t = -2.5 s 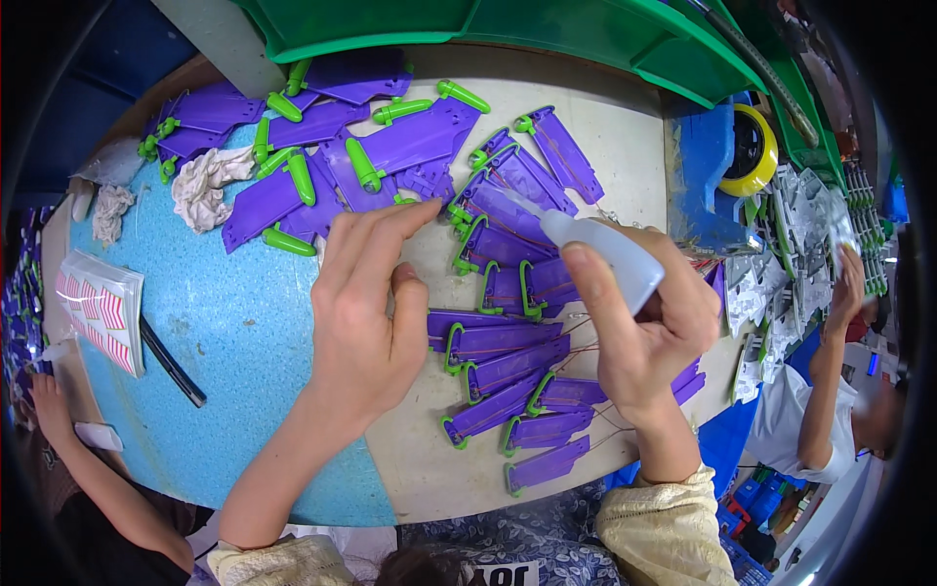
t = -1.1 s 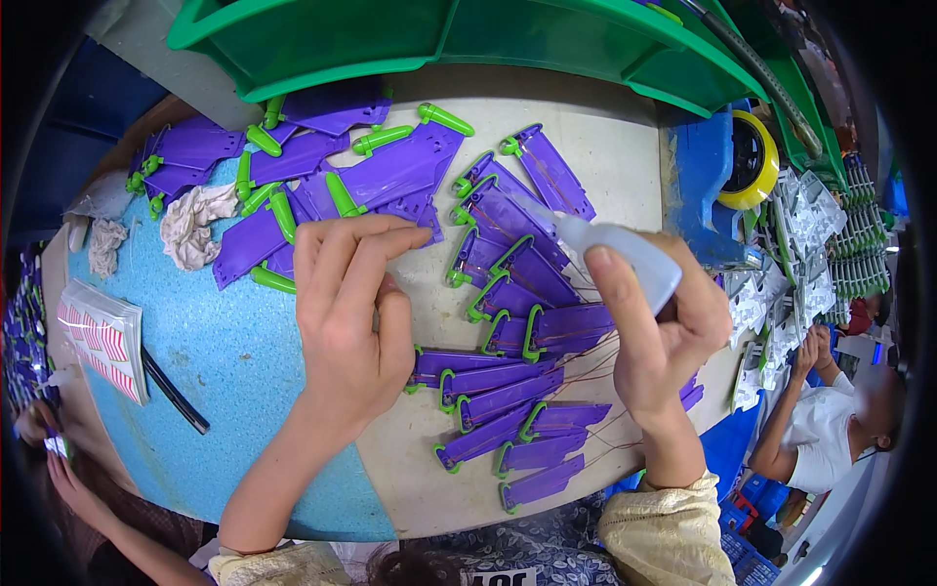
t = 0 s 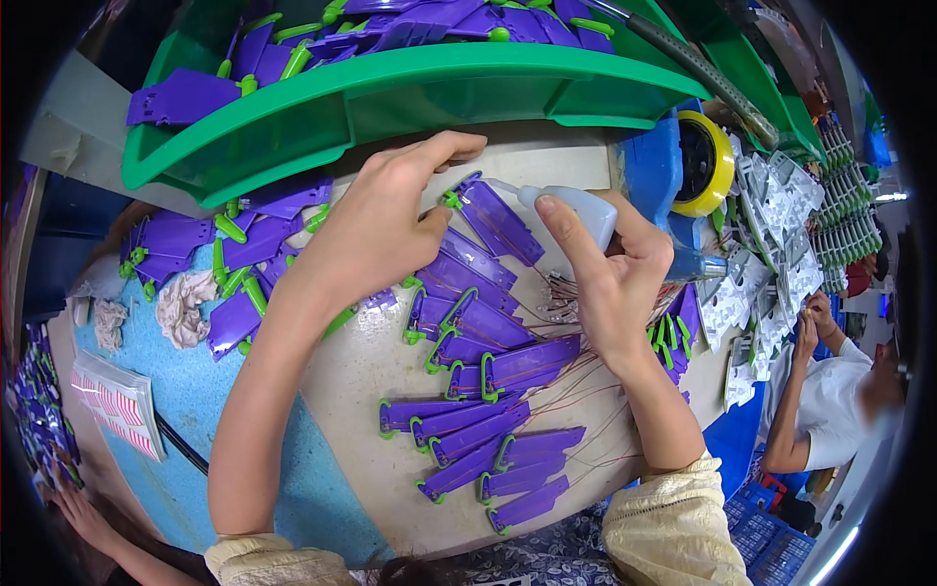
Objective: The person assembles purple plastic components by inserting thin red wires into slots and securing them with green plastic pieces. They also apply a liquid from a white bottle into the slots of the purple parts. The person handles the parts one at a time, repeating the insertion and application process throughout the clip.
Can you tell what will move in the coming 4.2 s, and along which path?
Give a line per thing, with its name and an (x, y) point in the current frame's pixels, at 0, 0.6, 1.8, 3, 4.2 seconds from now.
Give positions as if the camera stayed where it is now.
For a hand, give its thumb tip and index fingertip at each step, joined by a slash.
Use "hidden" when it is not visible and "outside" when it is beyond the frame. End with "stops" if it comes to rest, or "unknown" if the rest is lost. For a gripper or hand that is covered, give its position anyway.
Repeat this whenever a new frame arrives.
white glue bottle: (578, 217) (582, 147) (590, 169) stops
purple wing with green tip and red wire: (498, 220) (494, 216) (600, 525) (517, 537) (483, 553)
purple wing with green tip and red wire: (527, 505) (527, 505) (527, 505) (527, 505) (499, 518)
small purple cover with green tip: hidden hidden (680, 467) (668, 419) (496, 537)
left hand: (441, 207)/(478, 141) (442, 228)/(453, 161) (578, 534)/(575, 496) (526, 538)/(512, 526) (468, 560)/(469, 547)
right hand: (542, 205)/(553, 207) (563, 153)/(578, 130) (590, 528)/(590, 521) (682, 418)/(689, 401) (496, 515)/(498, 507)

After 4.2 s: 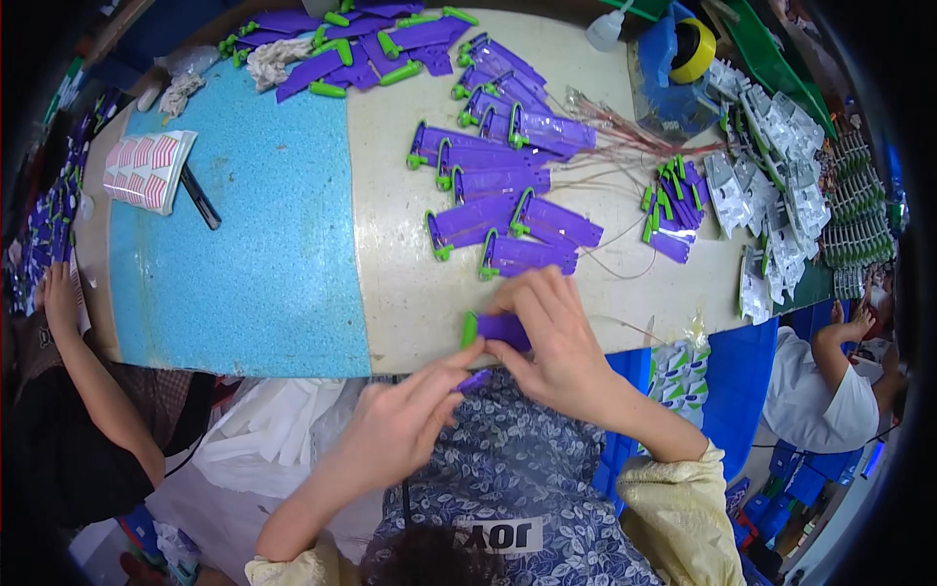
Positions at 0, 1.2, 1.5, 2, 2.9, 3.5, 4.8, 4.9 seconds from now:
purple wing with green tip and red wire: (501, 331) (511, 335) (491, 319) (528, 378) hidden hidden hidden hidden
purple wing with green tip and red wire: (530, 256) (530, 256) (542, 268) (549, 293) (565, 323) (565, 324) (498, 363) (497, 364)
small purple cover with green tip: (671, 245) (662, 359) (648, 262) (553, 298) (568, 323) hidden hidden hidden
left hand: (451, 388)/(457, 367) (526, 325)/(524, 337) (483, 311)/(482, 294) (505, 392)/(511, 368) (569, 333)/(556, 304) (576, 341)/(572, 324) (490, 378)/(488, 360) (486, 380)/(484, 362)
right hand: (495, 337)/(503, 303) (611, 347)/(619, 337) (661, 283)/(669, 268) (583, 291)/(575, 273) (558, 331)/(587, 301) (621, 318)/(629, 297) (693, 279)/(703, 269) (696, 276)/(705, 267)

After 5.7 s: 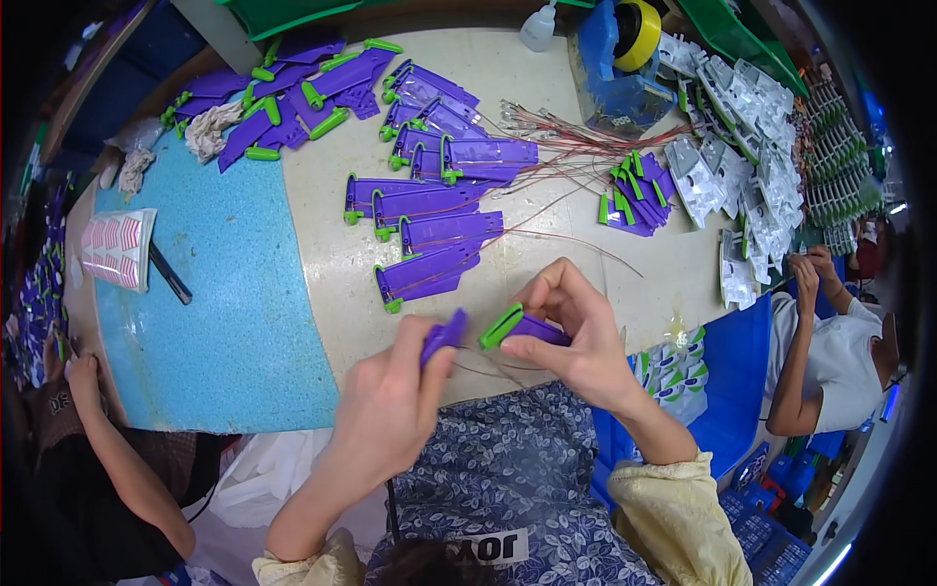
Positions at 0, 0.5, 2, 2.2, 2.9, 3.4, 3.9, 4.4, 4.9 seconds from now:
purple wing with green tip and red wire: (530, 331) (528, 350) (517, 381) (402, 336) (457, 391) (406, 345) hidden hidden hidden
purple wing with green tip and red wire: (427, 274) (427, 274) (427, 274) (427, 274) (474, 308) (488, 324) (514, 343) (510, 360) (513, 362)
small purple cover with green tip: (527, 328) (527, 349) hidden hidden hidden hidden hidden hidden hidden
small purple cover with green tip: hidden hidden hidden hidden (483, 310) (489, 320) (513, 342) hidden hidden
left hand: (457, 359)/(449, 334) (508, 365)/(500, 328) (521, 367)/(521, 372) (427, 327)/(415, 321) (446, 411)/(425, 404) (422, 364)/(411, 338) (497, 360)/(480, 321) (529, 360)/(529, 354) (520, 343)/(532, 355)
right hand: (498, 345)/(530, 309) (543, 346)/(551, 330) (568, 412)/(569, 398) (667, 230)/(668, 207) (475, 301)/(470, 290) (472, 341)/(487, 309) (526, 357)/(539, 319) (612, 313)/(620, 306) (586, 363)/(593, 357)

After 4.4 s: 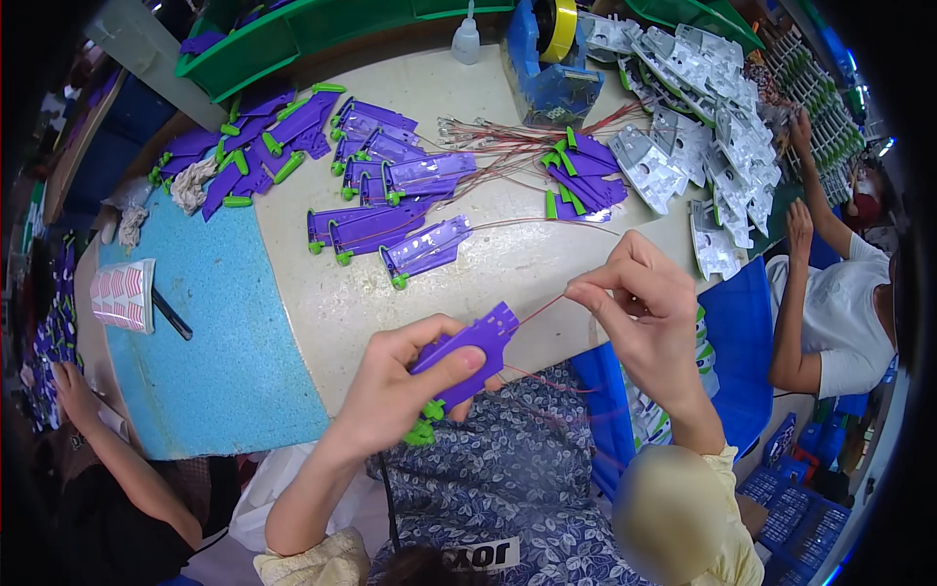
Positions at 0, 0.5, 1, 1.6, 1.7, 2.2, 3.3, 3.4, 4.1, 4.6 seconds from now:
purple wing with green tip and red wire: (466, 356) (471, 358) (434, 326) (423, 324) (418, 312) hidden hidden hidden hidden hidden
purple wing with green tip and red wire: (426, 248) (426, 248) (426, 248) (423, 247) (420, 259) (424, 307) (458, 332) (460, 328) (394, 331) (404, 344)
small purple cover with green tip: hidden hidden (569, 189) (428, 255) (427, 263) (440, 311) hidden hidden hidden hidden
left hand: (485, 354)/(491, 350) (476, 340)/(495, 352) (432, 341)/(427, 323) (409, 348)/(400, 331) (407, 344)/(397, 329) (423, 331)/(416, 286) (472, 349)/(468, 317) (480, 343)/(475, 319) (402, 313)/(418, 332) (418, 355)/(404, 348)
right hand: (567, 301)/(573, 293) (542, 352)/(548, 346) (581, 200)/(574, 176) (428, 245)/(429, 237) (429, 260)/(427, 246) (441, 321)/(461, 283) (499, 327)/(497, 293) (496, 324)/(494, 294) (491, 260)/(497, 255) (459, 208)/(449, 145)

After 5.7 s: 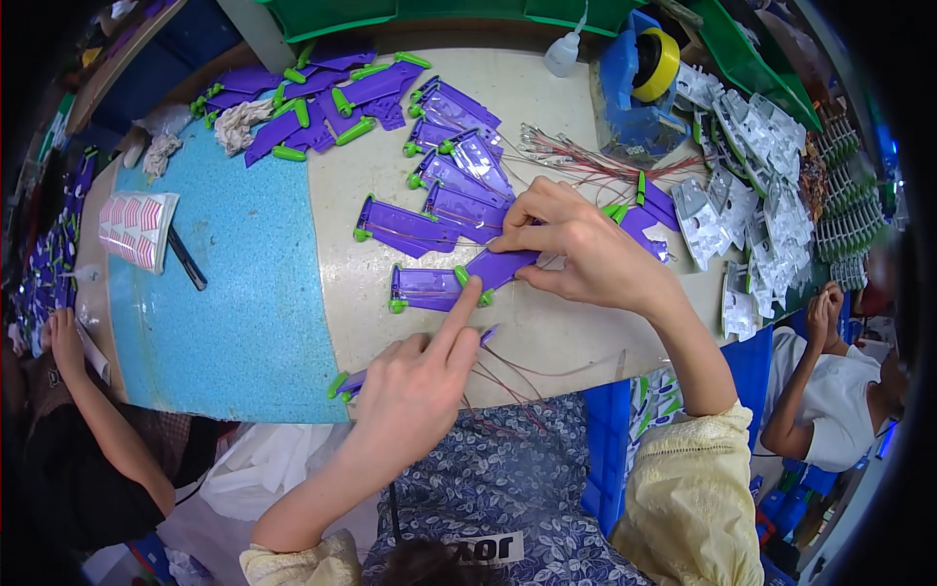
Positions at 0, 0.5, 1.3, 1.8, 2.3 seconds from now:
purple wing with green tip and red wire: (480, 338) (431, 320) hidden hidden hidden
purple wing with green tip and red wire: (498, 270) (526, 268) (495, 353) (500, 359) (388, 334)
small purple cover with green tip: (495, 267) (526, 266) (500, 352) hidden hidden
left hand: (459, 365)/(454, 353) (444, 342)/(437, 320) (494, 367)/(479, 336) (517, 358)/(505, 368) (407, 344)/(400, 337)
right hand: (529, 277)/(500, 245) (508, 289)/(511, 248) (512, 365)/(530, 341) (608, 320)/(616, 307) (507, 326)/(514, 285)

